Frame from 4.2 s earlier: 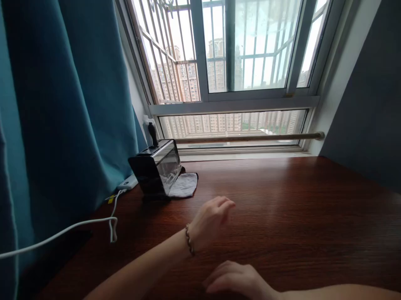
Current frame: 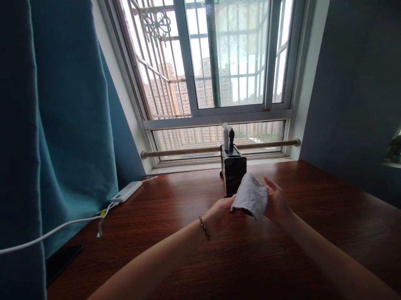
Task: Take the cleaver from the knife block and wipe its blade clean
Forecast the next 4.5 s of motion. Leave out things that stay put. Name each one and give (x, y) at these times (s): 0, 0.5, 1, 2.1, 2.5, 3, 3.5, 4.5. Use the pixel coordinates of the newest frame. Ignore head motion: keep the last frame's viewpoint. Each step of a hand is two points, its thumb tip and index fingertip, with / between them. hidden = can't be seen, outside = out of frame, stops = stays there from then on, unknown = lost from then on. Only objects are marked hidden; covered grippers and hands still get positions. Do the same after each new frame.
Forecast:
light grey cloth with black backing: (251, 197) (243, 228) (256, 211) (252, 209) (254, 210) (245, 205) (244, 207) (257, 202)
cleaver with white-wrapped handle: (226, 142) (226, 142) (226, 142) (224, 122) (198, 101) (201, 165) (233, 203) (235, 217)
left hand: (241, 199)/(244, 205) (230, 196)/(227, 201) (221, 144)/(218, 147) (224, 110)/(223, 110) (188, 89)/(185, 87) (170, 159)/(171, 153) (222, 218)/(216, 206) (233, 239)/(228, 240)
right hand: (260, 180)/(253, 185) (249, 216)/(246, 215) (260, 197)/(262, 189) (252, 213)/(249, 214) (253, 203)/(250, 207) (248, 192)/(239, 188) (238, 205)/(242, 204) (251, 206)/(252, 200)

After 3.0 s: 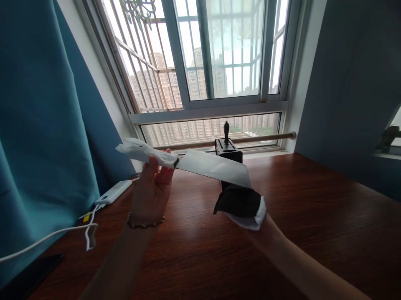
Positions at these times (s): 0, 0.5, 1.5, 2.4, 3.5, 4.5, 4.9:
light grey cloth with black backing: (241, 207) (240, 208) (254, 199) (264, 193) (265, 194) (267, 192) (223, 234)
cleaver with white-wrapped handle: (191, 163) (228, 204) (230, 217) (226, 220) (226, 222) (227, 231) (222, 233)
left hand: (153, 157)/(154, 151) (216, 221)/(209, 208) (229, 242)/(223, 243) (220, 223)/(220, 247) (217, 253)/(207, 248) (213, 258)/(206, 254) (212, 258)/(204, 253)
right hand: (245, 192)/(235, 187) (233, 206)/(238, 204) (247, 205)/(248, 198) (257, 197)/(258, 194) (261, 195)/(259, 195) (262, 193)/(266, 195) (230, 243)/(225, 230)

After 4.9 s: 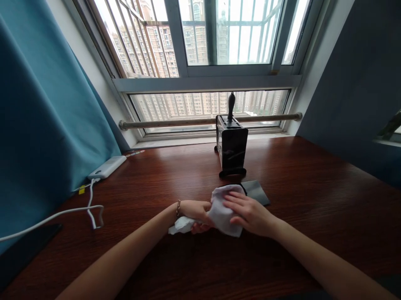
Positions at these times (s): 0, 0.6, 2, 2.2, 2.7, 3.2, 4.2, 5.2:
light grey cloth with black backing: (226, 209) (228, 207) (244, 193) (259, 192) (250, 197) (232, 212) (246, 183) (266, 187)
cleaver with white-wrapped handle: (224, 208) (224, 209) (223, 207) (225, 206) (224, 207) (224, 209) (222, 195) (229, 203)
left hand: (216, 230)/(206, 225) (217, 232)/(209, 227) (216, 232)/(209, 224) (216, 231)/(208, 224) (215, 229)/(209, 225) (215, 229)/(207, 225) (213, 218)/(210, 216) (218, 231)/(216, 222)
right hand: (233, 218)/(228, 206) (229, 215)/(219, 205) (239, 196)/(238, 187) (250, 192)/(252, 189) (244, 198)/(245, 200) (230, 218)/(225, 216) (246, 192)/(236, 187) (264, 169)/(257, 178)

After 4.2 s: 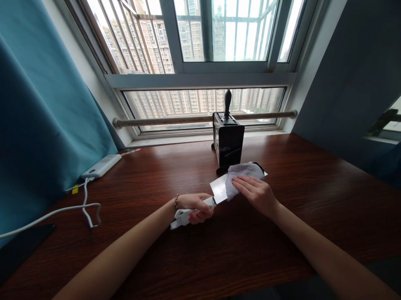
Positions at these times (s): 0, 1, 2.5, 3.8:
light grey cloth with black backing: (243, 178) (262, 182) hidden (242, 188)
cleaver with white-wrapped handle: (220, 191) (227, 199) (229, 191) (232, 204)
left hand: (211, 213)/(208, 211) (216, 226)/(214, 218) (210, 207)/(211, 205) (218, 209)/(213, 209)
right hand: (243, 187)/(233, 183) (260, 165)/(254, 174) unknown

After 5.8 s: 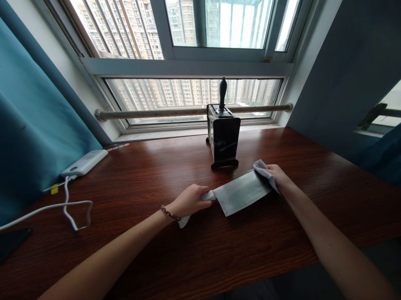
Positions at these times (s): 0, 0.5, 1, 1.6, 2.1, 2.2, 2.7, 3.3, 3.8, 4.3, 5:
light grey cloth with black backing: (266, 175) (264, 177) (265, 174) (225, 197) (240, 182) (234, 185) (231, 201) (263, 180) (272, 173) (252, 181) (258, 176)
cleaver with white-wrapped handle: (228, 197) (229, 199) (229, 198) (240, 188) (226, 197) (224, 198) (231, 187) (225, 194) (226, 193) (224, 190) (224, 189)
right hand: (254, 168)/(257, 173) (251, 174)/(252, 176) (257, 165)/(260, 171) (226, 207)/(216, 200) (234, 189)/(229, 184) (231, 195)/(225, 188) (235, 209)/(238, 215) (256, 176)/(264, 183) (268, 164)/(271, 172) (251, 188)/(245, 172) (253, 175)/(251, 161)

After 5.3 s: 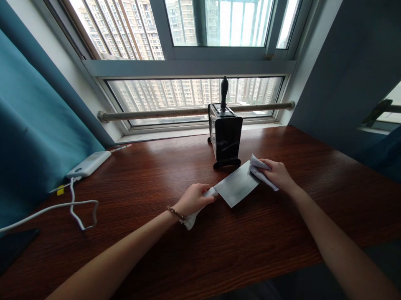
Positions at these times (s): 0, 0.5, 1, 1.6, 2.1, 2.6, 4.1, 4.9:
light grey cloth with black backing: (262, 172) (259, 176) (264, 172) (265, 177) (266, 180) (248, 189) (281, 190) (290, 205)
cleaver with white-wrapped handle: (227, 189) (226, 189) (227, 190) (231, 199) (232, 202) (231, 205) (234, 207) (232, 196)
left hand: (215, 198)/(211, 200) (215, 198)/(211, 200) (215, 198)/(210, 200) (214, 203)/(209, 203) (213, 204)/(207, 204) (215, 206)/(209, 205) (216, 208)/(208, 207) (216, 203)/(209, 203)
right hand: (258, 168)/(255, 162) (254, 177)/(253, 160) (259, 167)/(256, 162) (258, 172)/(258, 171) (259, 175)/(259, 174) (241, 188)/(242, 189) (270, 185)/(270, 188) (280, 190)/(279, 191)

